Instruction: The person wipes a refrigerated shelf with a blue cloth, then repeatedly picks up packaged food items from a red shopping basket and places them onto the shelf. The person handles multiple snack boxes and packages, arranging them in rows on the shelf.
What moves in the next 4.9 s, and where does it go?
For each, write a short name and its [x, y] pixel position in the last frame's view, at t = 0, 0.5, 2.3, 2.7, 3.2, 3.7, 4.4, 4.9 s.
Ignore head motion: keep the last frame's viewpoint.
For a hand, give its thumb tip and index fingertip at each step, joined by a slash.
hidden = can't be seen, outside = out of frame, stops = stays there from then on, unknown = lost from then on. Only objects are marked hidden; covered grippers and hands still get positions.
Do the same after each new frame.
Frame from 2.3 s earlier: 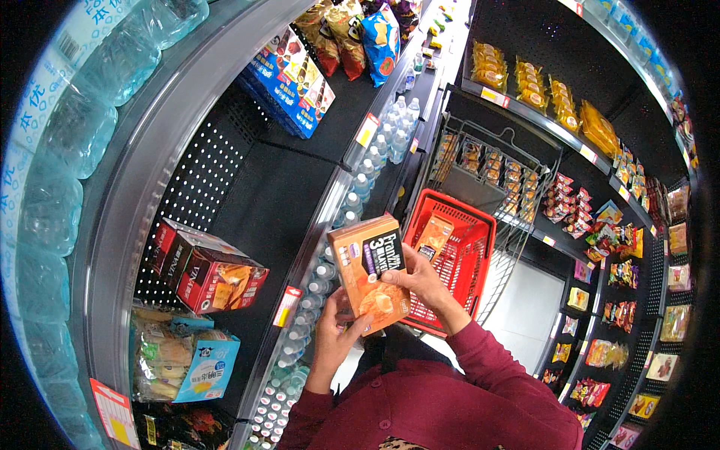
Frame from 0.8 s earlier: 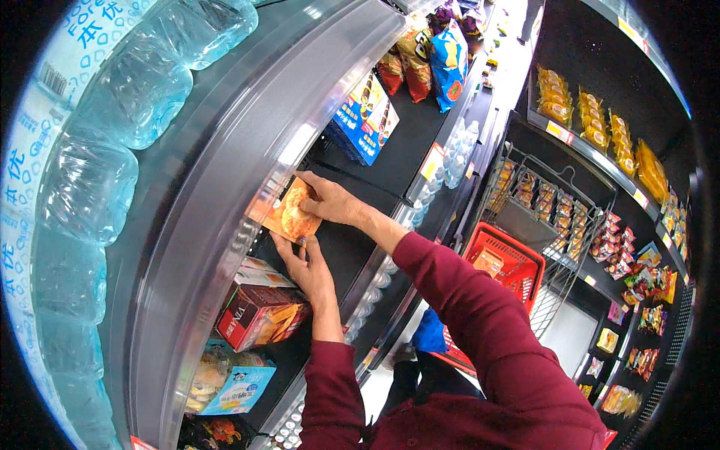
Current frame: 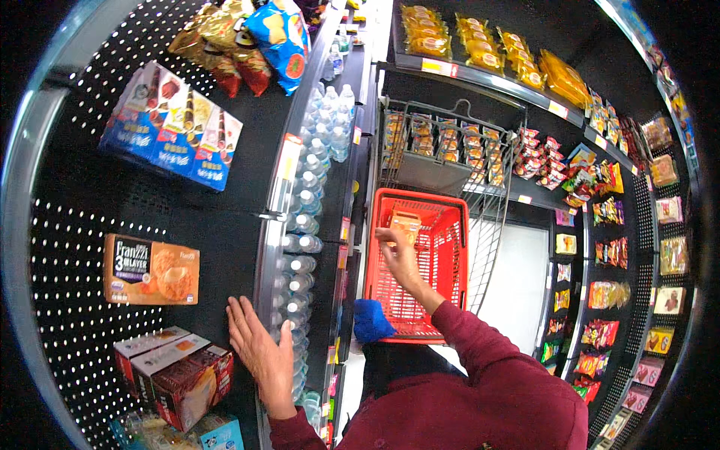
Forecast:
orange Franzzi cookie box: [404, 229] [396, 238] [328, 298] [313, 310] [305, 310] [301, 309] [285, 329] [273, 329]
left hand: [285, 326]/[240, 300] [282, 338]/[234, 303] [351, 339]/[306, 319] [337, 345]/[303, 331] [321, 346]/[290, 327] [306, 341]/[277, 321] [267, 353]/[254, 322] [266, 352]/[242, 323]
right hand: [383, 245]/[377, 230] [397, 240]/[398, 215] [380, 313]/[366, 290] [367, 320]/[350, 298] [360, 324]/[348, 291] [356, 325]/[348, 278] [356, 339]/[345, 339] [332, 327]/[316, 294]

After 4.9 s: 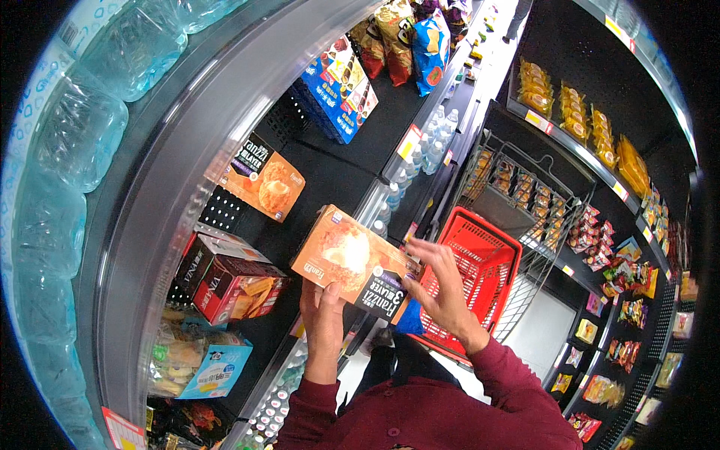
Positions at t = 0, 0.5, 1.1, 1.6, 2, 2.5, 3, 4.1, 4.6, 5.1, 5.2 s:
orange Franzzi cookie box: [356, 264] [325, 231] [285, 199] [283, 195] stops
left hand: [335, 285]/[316, 257] [321, 264]/[296, 241] [290, 231]/[258, 218] [286, 225]/[256, 212] unknown
right hand: [401, 286]/[405, 250] [360, 239]/[351, 202] [307, 199]/[300, 167] [302, 198]/[297, 165] [302, 198]/[298, 165] [346, 202]/[345, 170] [407, 346]/[418, 326] [435, 345]/[440, 339] [452, 371]/[452, 367] [461, 386]/[460, 382] [464, 392]/[463, 389]

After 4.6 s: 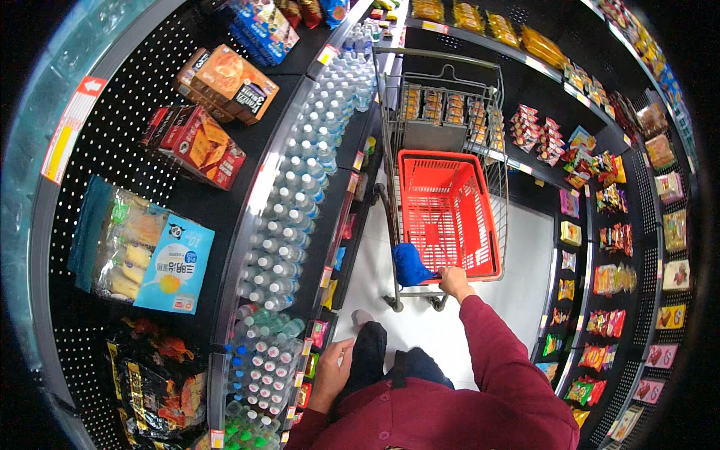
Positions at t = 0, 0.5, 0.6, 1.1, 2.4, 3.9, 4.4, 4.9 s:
metal shopping cart: [443, 169] [443, 169] [443, 169] [475, 218] [499, 250] [433, 283] [423, 306] [417, 315]
red shopping basket: [447, 214] [447, 214] [447, 214] [462, 262] [478, 308] [450, 254] [423, 263] [395, 274]
left hand: [350, 350]/[352, 341] [379, 372]/[381, 361] [385, 373]/[387, 362] [426, 369]/[429, 360] [445, 290]/[441, 281] [455, 347]/[452, 343] [464, 362]/[460, 354] [460, 365]/[457, 360]
right hand: [442, 278]/[440, 276] [459, 294]/[456, 292] [464, 300]/[462, 299] [501, 337]/[509, 323] [525, 365]/[528, 362] [537, 233]/[536, 223] [507, 215]/[501, 204] [473, 205]/[467, 200]

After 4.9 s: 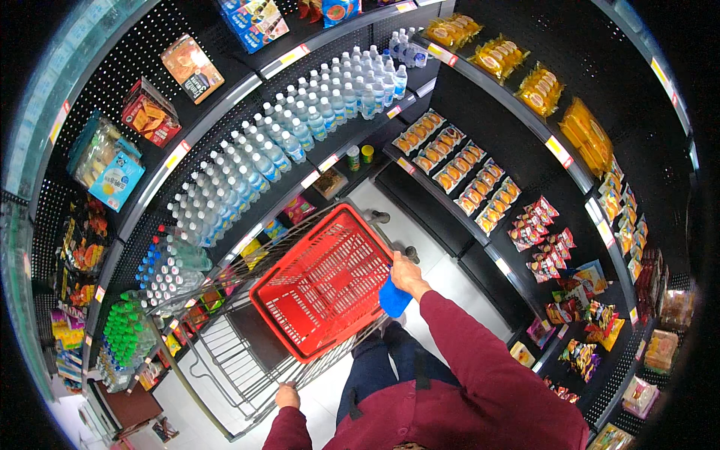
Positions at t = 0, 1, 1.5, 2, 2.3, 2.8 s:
metal shopping cart: [273, 319] [265, 308] [272, 315] [274, 319] [267, 311] [274, 305]
red shopping basket: [326, 281] [310, 267] [317, 275] [319, 275] [313, 272] [304, 277]
left hand: [292, 388]/[296, 383] [293, 383]/[294, 379] [295, 389]/[293, 385] [296, 385]/[298, 384] [315, 350]/[301, 340] [353, 234]/[330, 243]
right hand: [395, 265]/[397, 257] [373, 245]/[376, 233] [382, 253]/[383, 239] [384, 247]/[386, 235] [380, 252]/[386, 242] [419, 221]/[419, 216]

